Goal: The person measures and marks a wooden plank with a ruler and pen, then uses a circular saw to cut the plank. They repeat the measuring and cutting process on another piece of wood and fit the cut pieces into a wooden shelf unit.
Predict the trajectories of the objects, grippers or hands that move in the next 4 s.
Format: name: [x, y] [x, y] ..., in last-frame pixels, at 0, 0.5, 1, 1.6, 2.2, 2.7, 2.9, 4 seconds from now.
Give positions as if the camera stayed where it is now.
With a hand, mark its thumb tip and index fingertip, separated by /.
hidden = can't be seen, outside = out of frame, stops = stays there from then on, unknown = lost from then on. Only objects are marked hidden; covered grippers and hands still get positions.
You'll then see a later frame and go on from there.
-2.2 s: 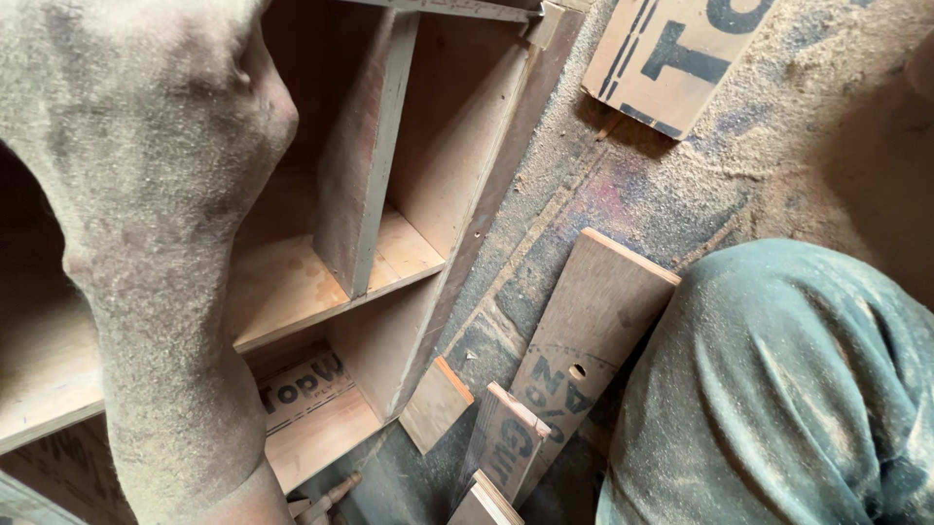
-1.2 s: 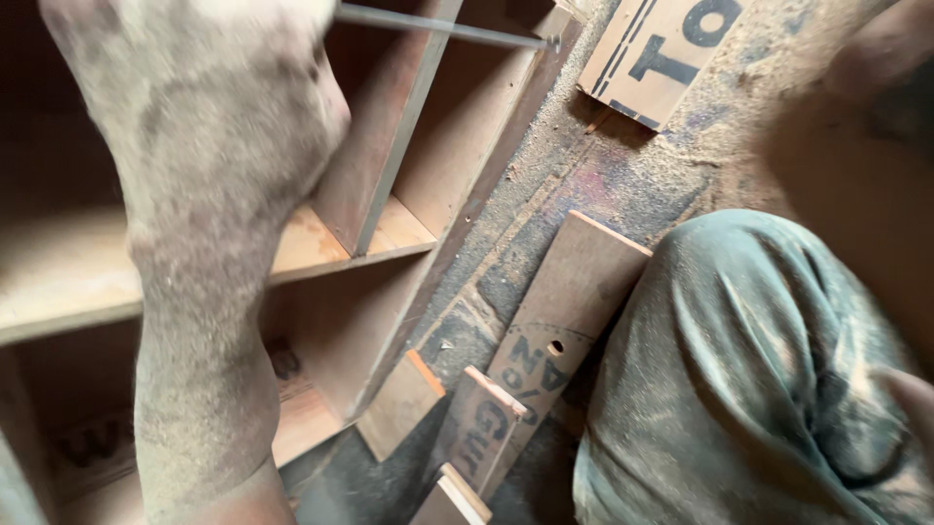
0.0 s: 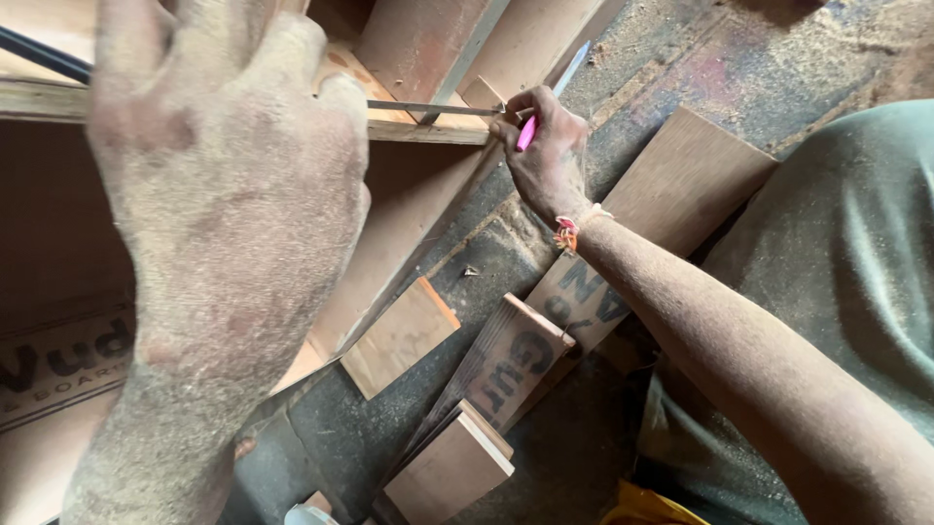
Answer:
blue and white tape measure: [401, 106] [407, 106] [383, 107] [361, 108] [354, 107] [356, 88] [356, 81] outside
pen with pink cap: [552, 98] [558, 96] [541, 107] [516, 114] [515, 113] [681, 180] [740, 231] outside
left hand: [267, 125]/[275, 123] [279, 114]/[287, 114] [269, 142]/[285, 111] [236, 139]/[254, 118] [226, 137]/[251, 118] [223, 104]/[248, 88] [230, 83]/[250, 76] outside
right hand: [496, 116]/[513, 105] [510, 138]/[518, 108] [497, 159]/[504, 122] [484, 168]/[485, 127] [484, 164]/[487, 125] [698, 256]/[682, 204] [724, 302]/[719, 250] outside

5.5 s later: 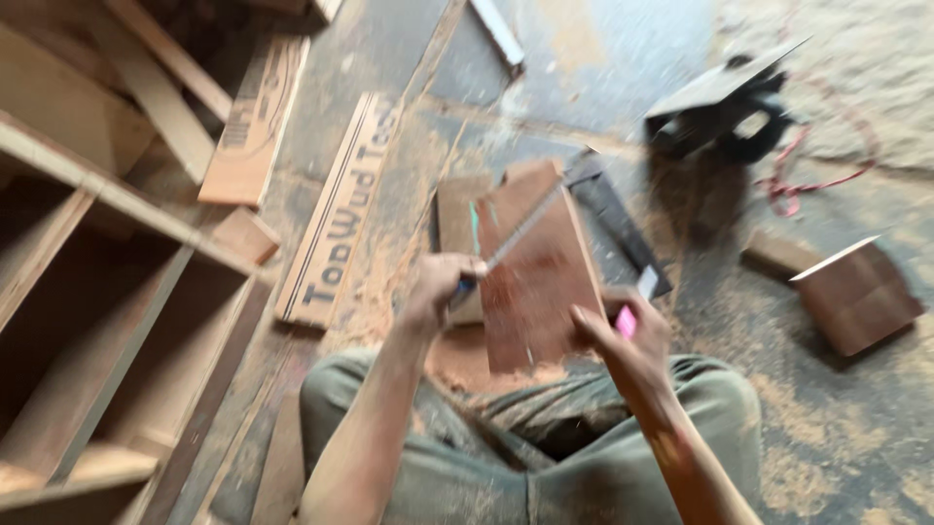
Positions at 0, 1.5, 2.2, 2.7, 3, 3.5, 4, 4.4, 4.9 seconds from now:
blue and white tape measure: [474, 274] [594, 393] [604, 383] stops
pen with pink cap: [636, 302] [801, 397] [753, 447] [728, 449] [719, 449] stops
red-brown plank with turquoise paint: [537, 274] [657, 439] [643, 401] [638, 392] stops
left hand: [481, 270]/[483, 265] [560, 394]/[552, 394] [575, 388]/[567, 380] stops
right hand: [583, 323]/[592, 310] [728, 393]/[744, 395] [707, 416]/[717, 405] [664, 419]/[671, 404] [653, 416]/[661, 399] stops

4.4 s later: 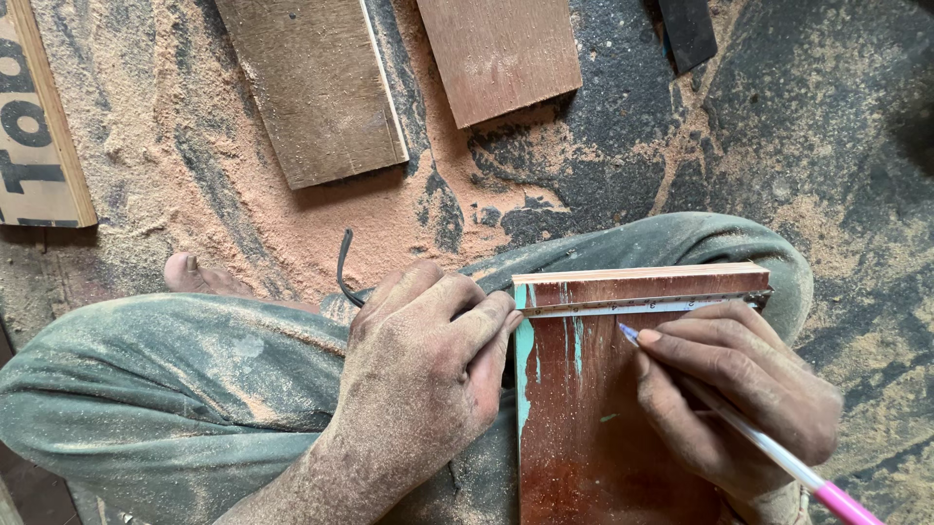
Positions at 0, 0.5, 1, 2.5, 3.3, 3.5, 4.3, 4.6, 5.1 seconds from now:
blue and white tape measure: [562, 309] [564, 308] [566, 308] outside outside outside stops
pen with pink cap: [752, 432] [754, 430] [768, 432] outside outside outside stops
red-brown plank with turquoise paint: [630, 414] [630, 411] [632, 412] [698, 391] [696, 424] [697, 429] [692, 436] stops
left hand: [512, 327]/[508, 307] [512, 327]/[508, 305] [513, 327]/[508, 306] outside/[540, 513] outside/[537, 511] outside/[538, 517] outside/[541, 520] stops
right hand: [636, 343]/[656, 326] [639, 343]/[658, 325] [648, 343]/[663, 330] outside outside outside outside stops

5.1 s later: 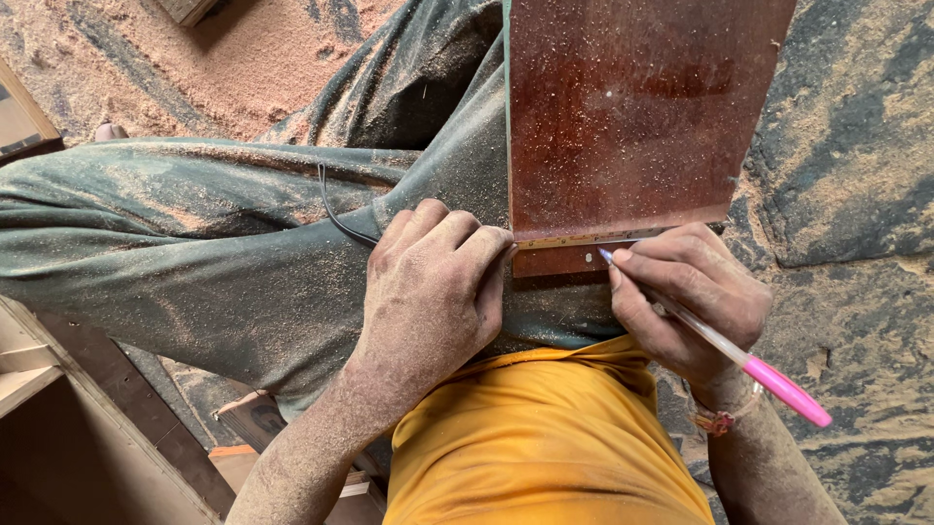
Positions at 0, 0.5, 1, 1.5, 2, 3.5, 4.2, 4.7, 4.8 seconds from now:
blue and white tape measure: [547, 242] [546, 242] [545, 241] [545, 242] [547, 242] [402, 437] hidden hidden hidden
pen with pink cap: [715, 338] [716, 334] [718, 332] [719, 330] [721, 332] outside outside outside outside
red-brown plank with turquoise paint: [635, 70] [636, 69] [636, 65] [636, 64] [637, 67] [731, 43] outside outside outside
left hand: [500, 265]/[504, 243] [499, 264]/[504, 242] [501, 265]/[503, 245] [499, 265]/[503, 245] [500, 260]/[498, 246] [594, 196]/[849, 85] outside outside outside
right hand: [615, 268]/[623, 257] [614, 267]/[624, 256] [616, 264]/[624, 255] [617, 262]/[624, 253] [618, 264]/[625, 256] [830, 199]/[840, 148] outside outside outside

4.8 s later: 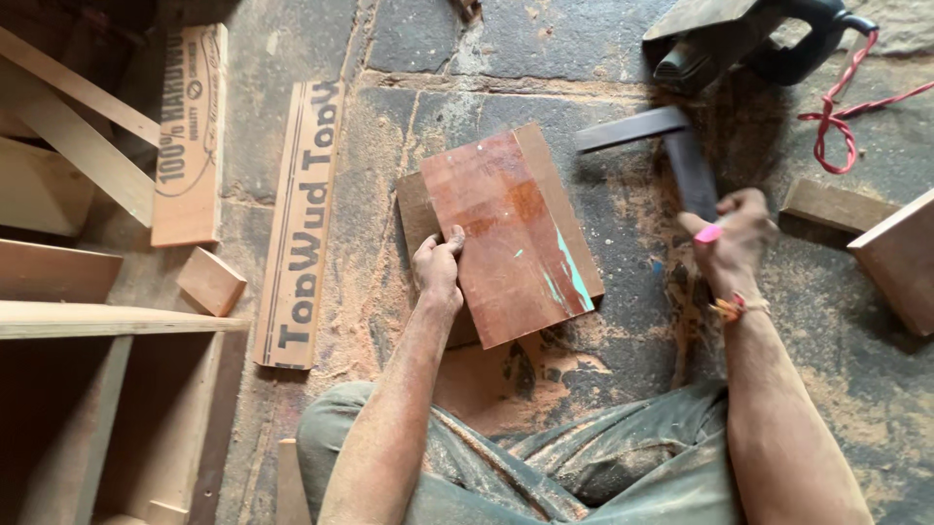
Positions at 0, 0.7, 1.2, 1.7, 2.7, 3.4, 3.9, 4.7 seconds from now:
pen with pink cap: [714, 230] [611, 247] [597, 261] [619, 266] [679, 265] [655, 257] [620, 268] [647, 305]
red-brown plank with turquoise paint: [506, 239] [535, 220] [522, 226] [532, 224] [541, 232] [542, 220] [540, 220] [539, 269]
black try square: [684, 155] [729, 189] stops
dull brown plywood piece: [414, 216] [453, 248] [437, 234] stops
left hand: [460, 227]/[461, 229] [453, 247]/[413, 222] [457, 239]/[425, 229] [495, 244]/[476, 230] [507, 248]/[483, 232] [505, 248]/[481, 232] [504, 237]/[485, 228] [477, 229]/[488, 240]
right hand: [689, 220]/[725, 208] [570, 246]/[598, 225] [562, 259]/[587, 242] [584, 262]/[602, 246] [689, 254]/[672, 235] [637, 239]/[639, 233] [586, 251]/[605, 228] [604, 301]/[620, 280]

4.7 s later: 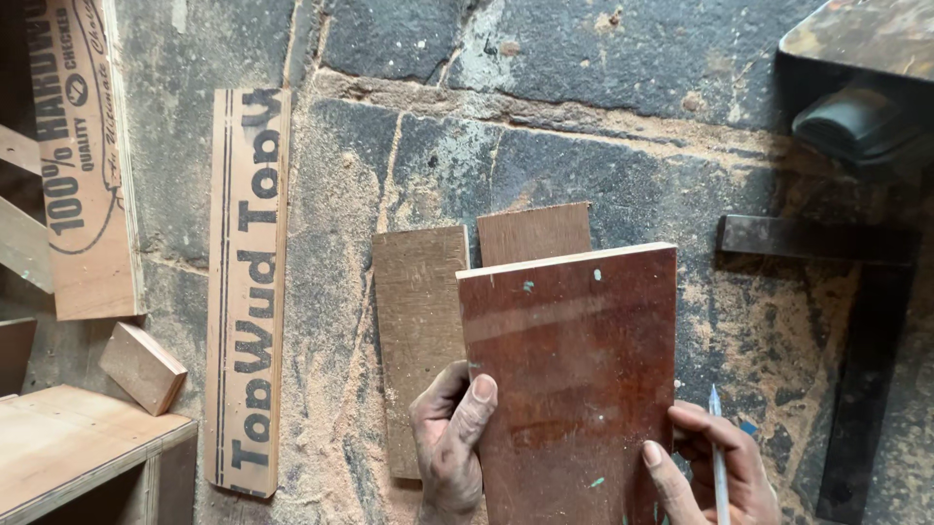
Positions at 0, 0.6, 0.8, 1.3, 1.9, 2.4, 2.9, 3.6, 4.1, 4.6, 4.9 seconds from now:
blue and white tape measure: hidden hidden hidden hidden outside outside outside [710, 511] outside stops
pen with pink cap: [721, 474] [737, 480] [753, 475] [767, 435] [783, 390] [719, 385] outside outside outside outside outside
red-brown plank with turquoise paint: [572, 416] [577, 409] [588, 408] [654, 489] [579, 506] stops
left hand: [485, 381]/[502, 380] [494, 371]/[509, 366] [523, 390]/[519, 362] outside [481, 374]/[473, 353] outside outside [528, 464]/[505, 465] [532, 493]/[512, 486] outside/[573, 504] outside/[588, 510]
right hand: [657, 448]/[681, 417] [659, 431]/[693, 397] [663, 433]/[696, 370] [742, 454]/[771, 479] [755, 347]/[780, 351] [673, 351]/[706, 353] outside [703, 521]/[727, 522] outside outside outside

